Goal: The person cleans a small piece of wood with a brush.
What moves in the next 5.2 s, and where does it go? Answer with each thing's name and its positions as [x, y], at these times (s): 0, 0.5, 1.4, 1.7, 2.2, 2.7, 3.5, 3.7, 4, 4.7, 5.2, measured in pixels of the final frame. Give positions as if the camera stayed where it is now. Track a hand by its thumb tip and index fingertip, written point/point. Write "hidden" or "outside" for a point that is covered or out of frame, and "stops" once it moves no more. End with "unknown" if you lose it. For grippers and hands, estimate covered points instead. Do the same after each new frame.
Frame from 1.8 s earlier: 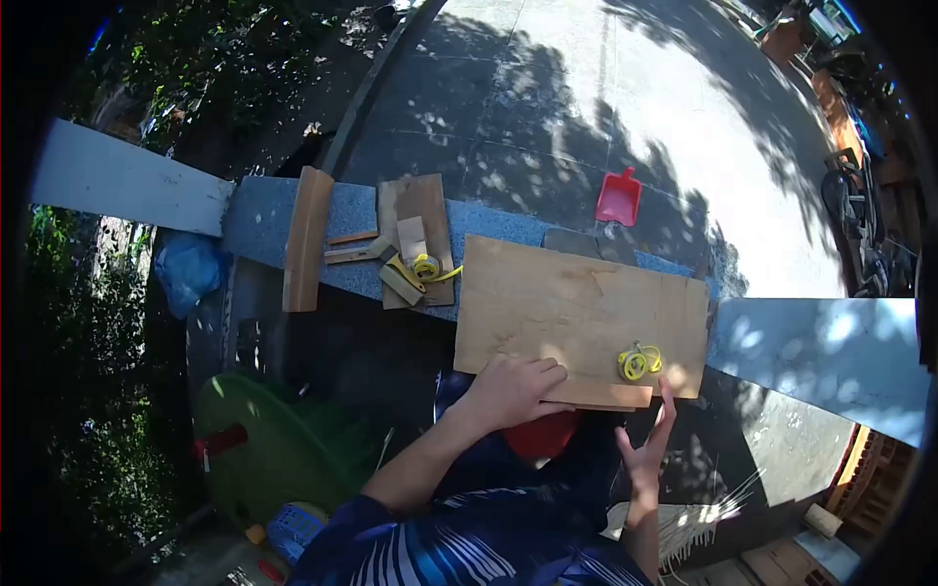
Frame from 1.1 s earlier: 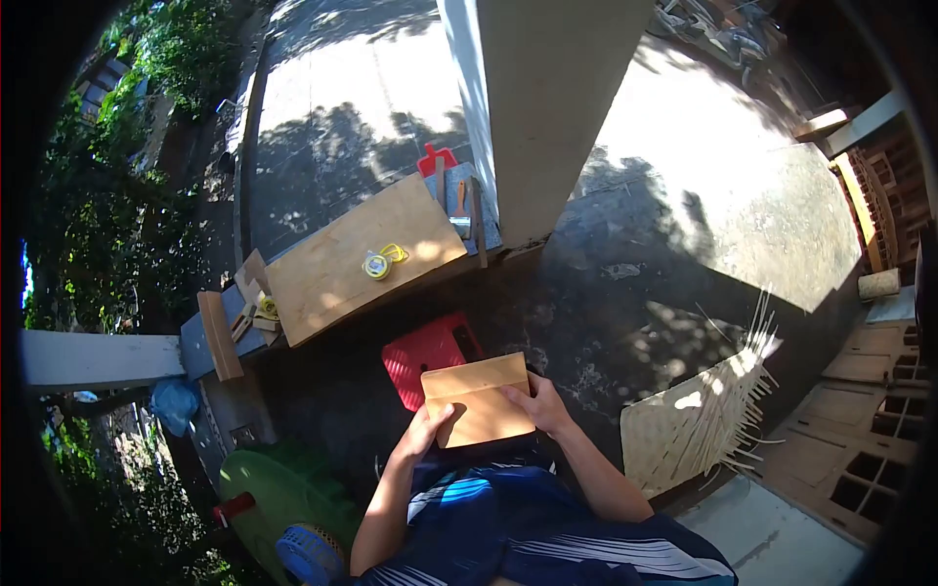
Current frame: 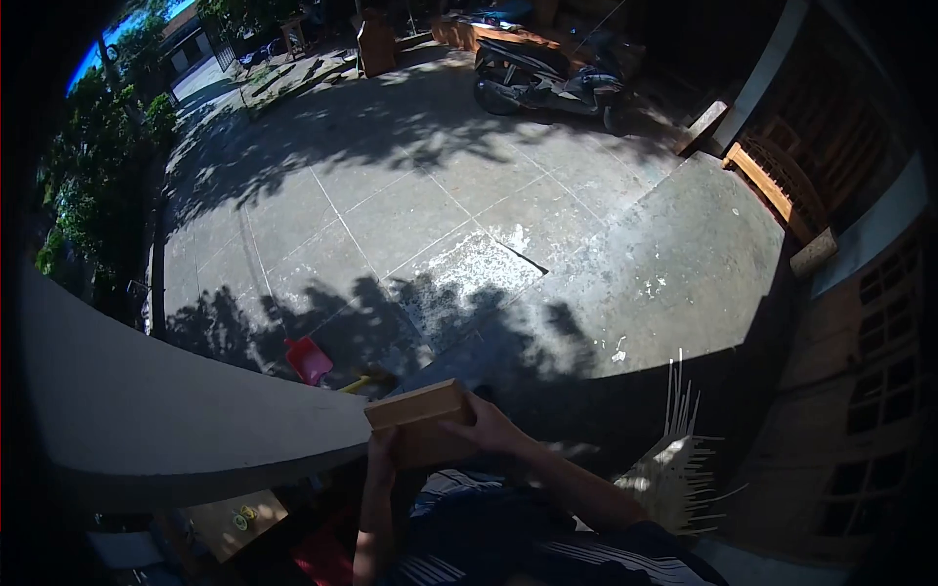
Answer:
stepped wooden block: [422, 423] [532, 222] [391, 261] [392, 387] [393, 485] [386, 585] outside [245, 584] outside outside outside
left hand: [395, 423]/[397, 412] [521, 203]/[507, 212] [390, 265]/[400, 295] [395, 398]/[406, 426] [401, 504]/[421, 513] outside outside outside [205, 565]/[210, 565] [195, 539]/[202, 541] [190, 547]/[199, 550]
right hand: [442, 420]/[451, 394] [549, 229]/[552, 241] [386, 239]/[384, 246] [376, 361]/[377, 364] [367, 479]/[370, 473] [357, 580]/[364, 568] outside/[251, 585] [227, 571]/[234, 563] [242, 581]/[256, 577] outside outside

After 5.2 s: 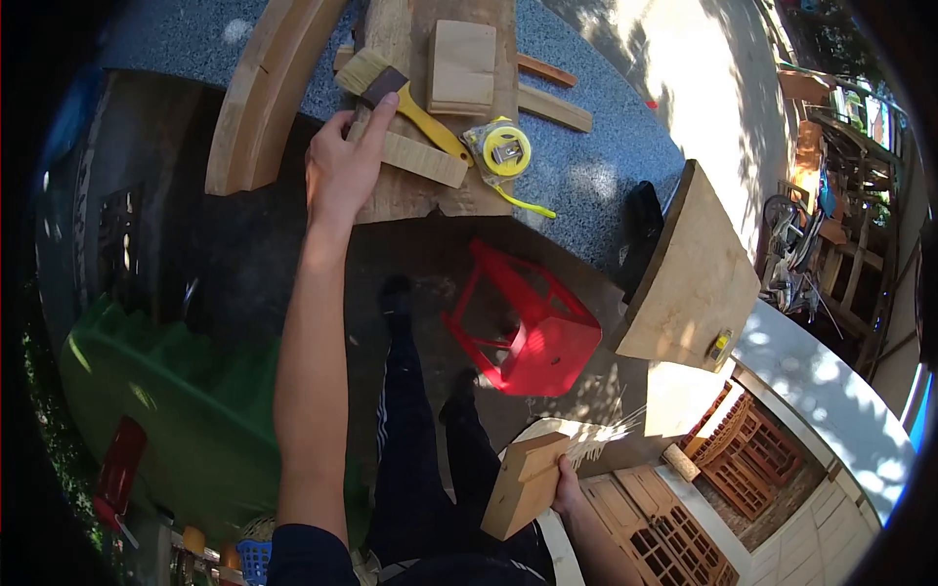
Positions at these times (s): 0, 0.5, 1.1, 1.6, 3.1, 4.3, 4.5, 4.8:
stepped wooden block: [525, 485] [538, 474] [555, 480] [624, 448] [621, 456] [772, 396] [790, 374] [806, 343]
left hand: [400, 99]/[364, 115] [408, 109]/[355, 107] [397, 108]/[359, 118] [625, 435]/[622, 425] [635, 458]/[618, 446] [778, 394]/[773, 383] [795, 374]/[791, 362] [810, 342]/[807, 331]
right hand: [558, 453]/[537, 450] [565, 442]/[549, 449] [594, 457]/[567, 451] [653, 431]/[632, 423] [623, 448]/[615, 438] [752, 413]/[750, 406] [759, 405]/[756, 401] [775, 374]/[771, 372]

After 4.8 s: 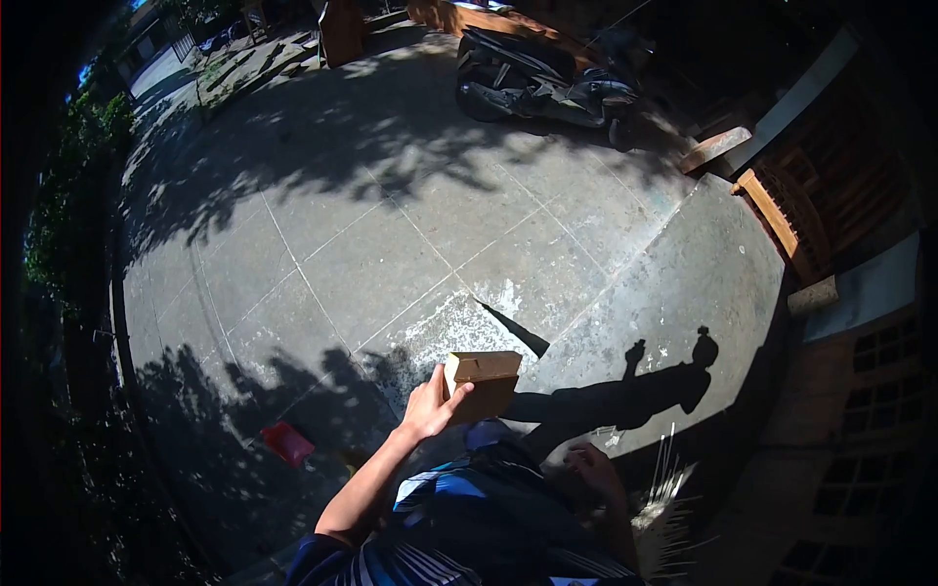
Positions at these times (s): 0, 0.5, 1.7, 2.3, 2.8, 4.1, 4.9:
stepped wooden block: [482, 385] [410, 193] [414, 11] outside outside stops
left hand: [469, 386]/[447, 377] [394, 184]/[390, 192] [408, 8]/[407, 12] outside outside [445, 2]/[443, 4] outside
right hand: [567, 456]/[569, 449] [464, 131]/[466, 128] [423, 11]/[423, 14] outside outside outside outside

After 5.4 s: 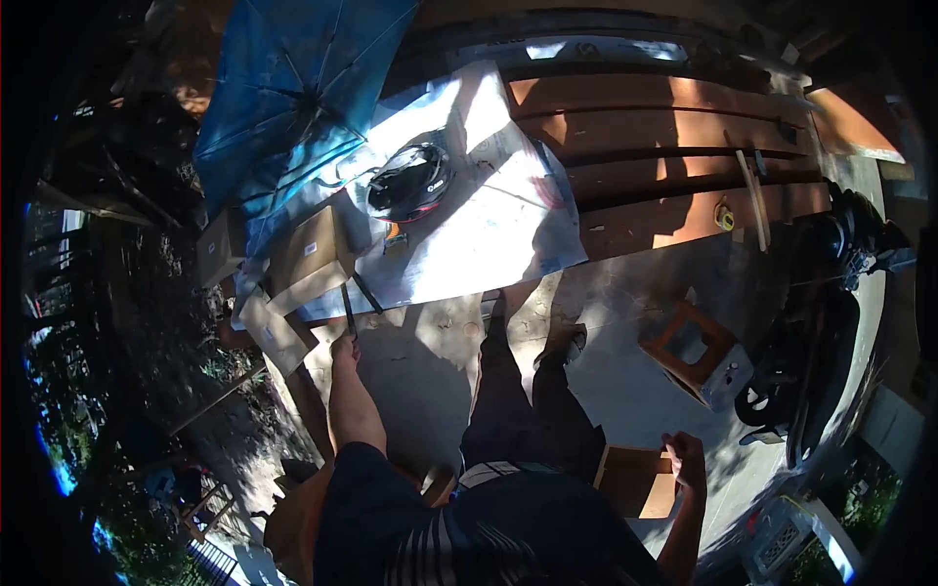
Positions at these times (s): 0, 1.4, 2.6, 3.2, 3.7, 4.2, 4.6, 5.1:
stepped wooden block: [638, 482] [626, 450] [602, 483] [655, 555] [669, 549] [680, 557] [736, 536] [782, 529]
metal hacksaw blade: [349, 314] [439, 286] [686, 425] [713, 535] [708, 547] outside outside [770, 547]
left hand: [352, 332]/[353, 337] [456, 323]/[459, 322] [581, 421]/[587, 417] [649, 525]/[666, 518] [651, 544]/[658, 526] [670, 573]/[674, 556] [732, 541]/[738, 526] [779, 533]/[785, 523]
right hand: [664, 436]/[667, 453] [670, 403]/[659, 417] [675, 447]/[668, 429] [712, 537]/[702, 527] [711, 544]/[695, 542] outside outside [771, 548]/[767, 548]

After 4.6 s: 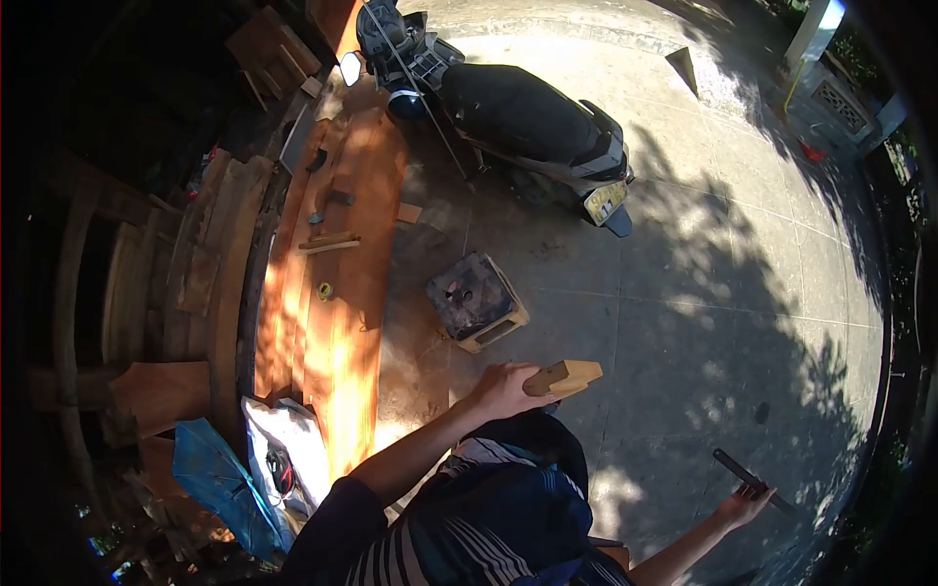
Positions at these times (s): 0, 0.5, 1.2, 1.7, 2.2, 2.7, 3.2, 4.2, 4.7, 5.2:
stepped wooden block: [563, 379] [709, 189] [687, 128] [701, 83] [734, 31] [730, 7] outside [809, 14] [835, 43] [842, 64]
metal hacksaw blade: [753, 481] [758, 201] [809, 130] [805, 152] [789, 88] [781, 40] [787, 16] [822, 44] [833, 55] [833, 54]
left hand: [552, 399]/[538, 377] [710, 197]/[695, 184] [697, 127]/[683, 126] [707, 79]/[697, 78] [738, 29]/[733, 27] [732, 4]/[726, 3] outside [809, 12]/[808, 11] [835, 40]/[836, 43] [846, 65]/[845, 67]
right hand: [768, 483]/[767, 478] [759, 199]/[758, 208] [812, 134]/[809, 136] [804, 151]/[802, 153] [790, 88]/[788, 90] [782, 39]/[782, 42] [788, 16]/[788, 18] [821, 42]/[823, 46] [832, 52]/[831, 54] [833, 53]/[832, 55]

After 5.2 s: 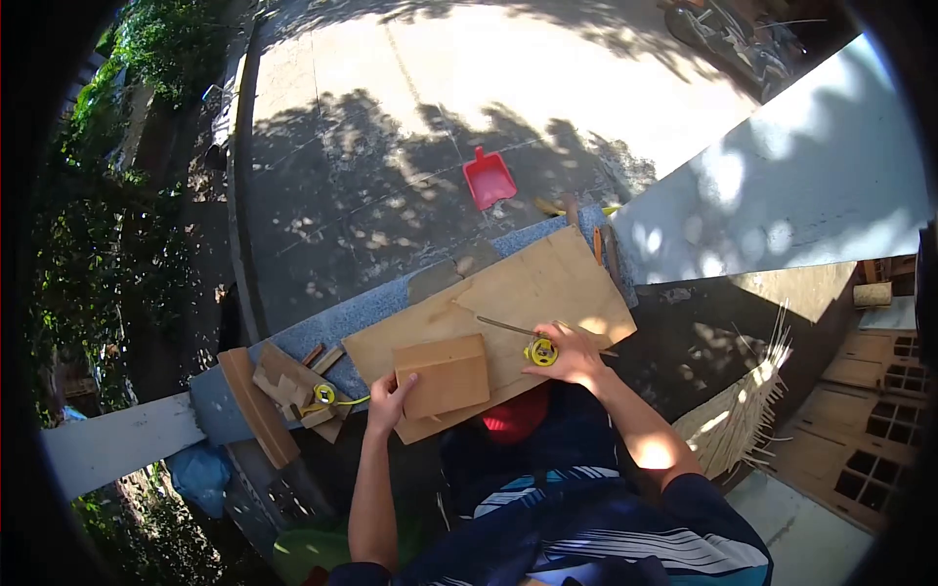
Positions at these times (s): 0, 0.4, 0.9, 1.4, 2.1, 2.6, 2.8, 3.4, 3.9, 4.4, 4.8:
stepped wooden block: [441, 375] [443, 368] [436, 365] [418, 354] [402, 361] [413, 373] [420, 377] [433, 386] stops
metal hacksaw blade: [539, 334] [546, 314] [548, 312] [618, 337] [637, 307] [689, 367] [670, 382] [509, 353] [517, 368] [477, 368] [474, 378]
long dark wooden strip: [611, 261] [611, 261] [611, 261] [611, 261] [620, 278] [654, 308] [634, 310] [447, 376] [433, 370] [442, 369] [446, 381]
left hand: [415, 378]/[416, 373] [406, 369]/[406, 364] [401, 366]/[384, 354] [388, 360]/[376, 345] [376, 373]/[359, 361] [389, 383]/[371, 382] [395, 387]/[371, 384] [442, 407]/[430, 400] [440, 392]/[427, 389] [451, 392]/[436, 385] [455, 403]/[457, 400]
right hand: [528, 367]/[542, 331] [531, 330]/[542, 312] [533, 324]/[543, 308] [601, 341]/[620, 325] [629, 320]/[631, 316] [670, 367]/[664, 360] [654, 382]/[647, 368] [495, 373]/[493, 367] [519, 379]/[508, 366] [493, 376]/[491, 371] [491, 392]/[488, 384]

